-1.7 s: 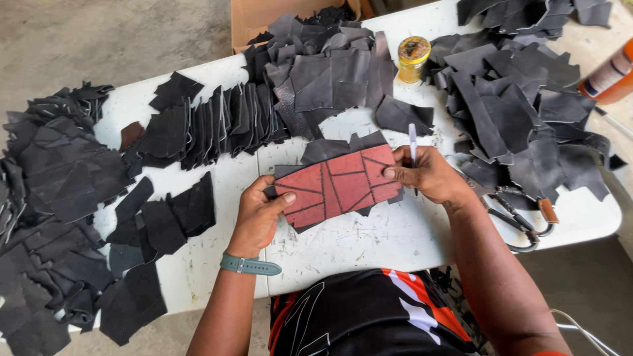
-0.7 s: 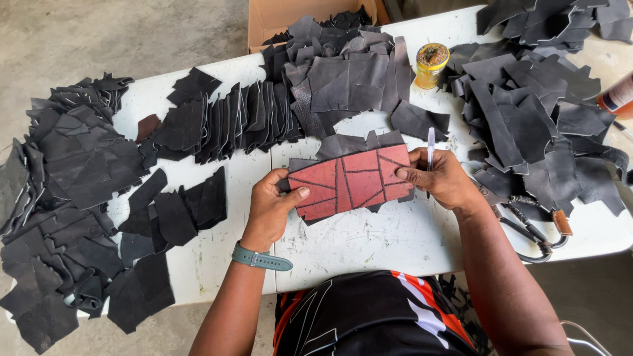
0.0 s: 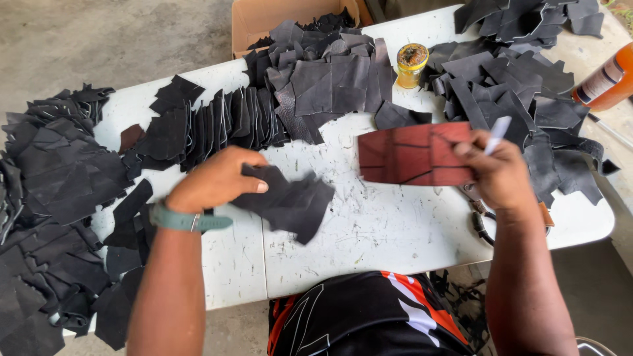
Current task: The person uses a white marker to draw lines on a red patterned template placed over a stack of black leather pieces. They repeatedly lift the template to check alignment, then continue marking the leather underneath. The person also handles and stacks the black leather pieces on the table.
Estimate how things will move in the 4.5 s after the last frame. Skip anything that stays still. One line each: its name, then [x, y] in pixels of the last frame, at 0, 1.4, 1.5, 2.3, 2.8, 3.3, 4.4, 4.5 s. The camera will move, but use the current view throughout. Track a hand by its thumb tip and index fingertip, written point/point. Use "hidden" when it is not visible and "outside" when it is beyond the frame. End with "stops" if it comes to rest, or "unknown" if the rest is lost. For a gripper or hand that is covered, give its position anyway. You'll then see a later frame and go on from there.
red patterned template: [415, 154] [317, 184] [317, 182] [323, 178] [327, 176] [319, 177] [323, 184] [324, 184]
black leather patchwork piece: [287, 201] [315, 182] [315, 180] [321, 179] [326, 182] [315, 179] [321, 186] [322, 187]
white marker pen: [493, 143] [380, 139] [377, 146] [396, 142] [399, 144] [393, 141] [392, 149] [392, 148]
left hand: [271, 190]/[280, 176] [284, 187]/[282, 165] [280, 186]/[279, 159] [280, 193]/[280, 163] [281, 183]/[283, 161] [273, 185]/[274, 163] [277, 191]/[279, 167] [277, 190]/[279, 167]
right hand: [461, 144]/[463, 157] [362, 174]/[363, 145] [365, 174]/[360, 150] [373, 168]/[373, 163] [379, 162]/[378, 158] [371, 168]/[372, 160] [370, 174]/[376, 170] [370, 174]/[376, 171]

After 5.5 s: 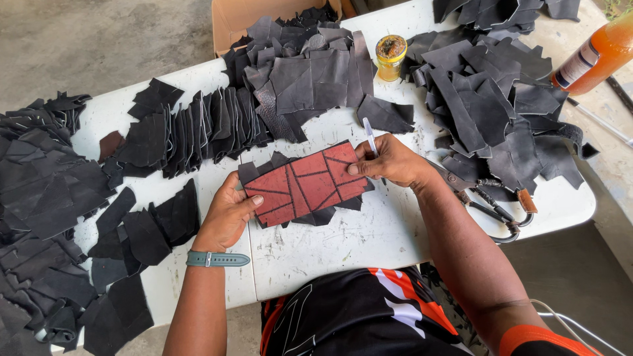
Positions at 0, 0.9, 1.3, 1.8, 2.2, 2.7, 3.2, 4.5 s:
red patterned template: [306, 185] [313, 184] [313, 185] [306, 180] [309, 181] [305, 183] [313, 192] [327, 206]
black leather patchwork piece: [303, 186] [313, 188] [312, 188] [306, 181] [306, 178] [304, 178] [313, 196] [324, 212]
white marker pen: [373, 144] [379, 141] [378, 142] [387, 140] [393, 151] [392, 158] [385, 145] [369, 161]
left hand: [262, 197]/[259, 175] [266, 195]/[262, 171] [264, 198]/[259, 170] [257, 195]/[241, 161] [259, 194]/[245, 161] [257, 195]/[243, 173] [260, 203]/[251, 174] [299, 213]/[328, 200]
right hand: [349, 172]/[355, 171] [359, 166]/[360, 165] [360, 167]/[358, 163] [358, 171]/[353, 127] [358, 179]/[362, 117] [361, 183]/[357, 158] [361, 181]/[361, 156] [362, 197]/[371, 155]

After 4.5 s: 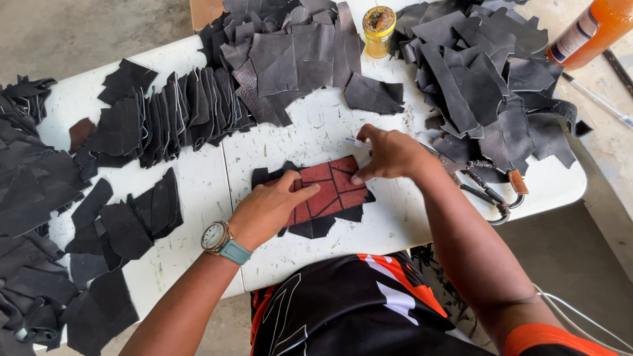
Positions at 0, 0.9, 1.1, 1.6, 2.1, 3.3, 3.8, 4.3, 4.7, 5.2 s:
white marker pen: [360, 144] [235, 187] [235, 190] [234, 194] [236, 173] [299, 138] [251, 161] [244, 140] [243, 145] [297, 134]
left hand: [287, 202]/[317, 187] [346, 224]/[325, 208] [344, 224]/[326, 203] [344, 226]/[328, 188] [350, 229]/[331, 203] [336, 218]/[333, 190] [332, 213]/[334, 181] [331, 214]/[335, 183] [331, 213]/[334, 192] [333, 212]/[332, 185]
right hand: [353, 183]/[362, 138] [236, 212]/[237, 202] [239, 212]/[247, 201] [238, 215]/[250, 205] [241, 195]/[248, 185] [290, 163]/[294, 162] [263, 175]/[265, 165] [249, 170]/[253, 166] [245, 173]/[248, 169] [294, 159]/[298, 157]

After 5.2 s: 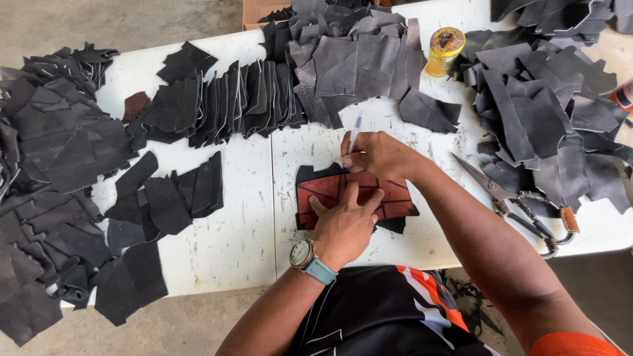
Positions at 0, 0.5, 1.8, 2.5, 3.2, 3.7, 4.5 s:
white marker pen: [353, 137] [283, 148] [414, 133] [415, 124] [413, 127] [422, 131] [441, 182]
left hand: [377, 219]/[378, 192] [378, 217]/[382, 191] [380, 213]/[380, 198] [382, 212]/[396, 187] [383, 212]/[396, 187] [382, 213]/[395, 191] [381, 212]/[402, 193]
right hand: [346, 161]/[349, 160] [298, 171]/[300, 164] [399, 158]/[402, 154] [406, 151]/[408, 149] [404, 151]/[406, 146] [412, 156]/[414, 152] [428, 197]/[428, 192]

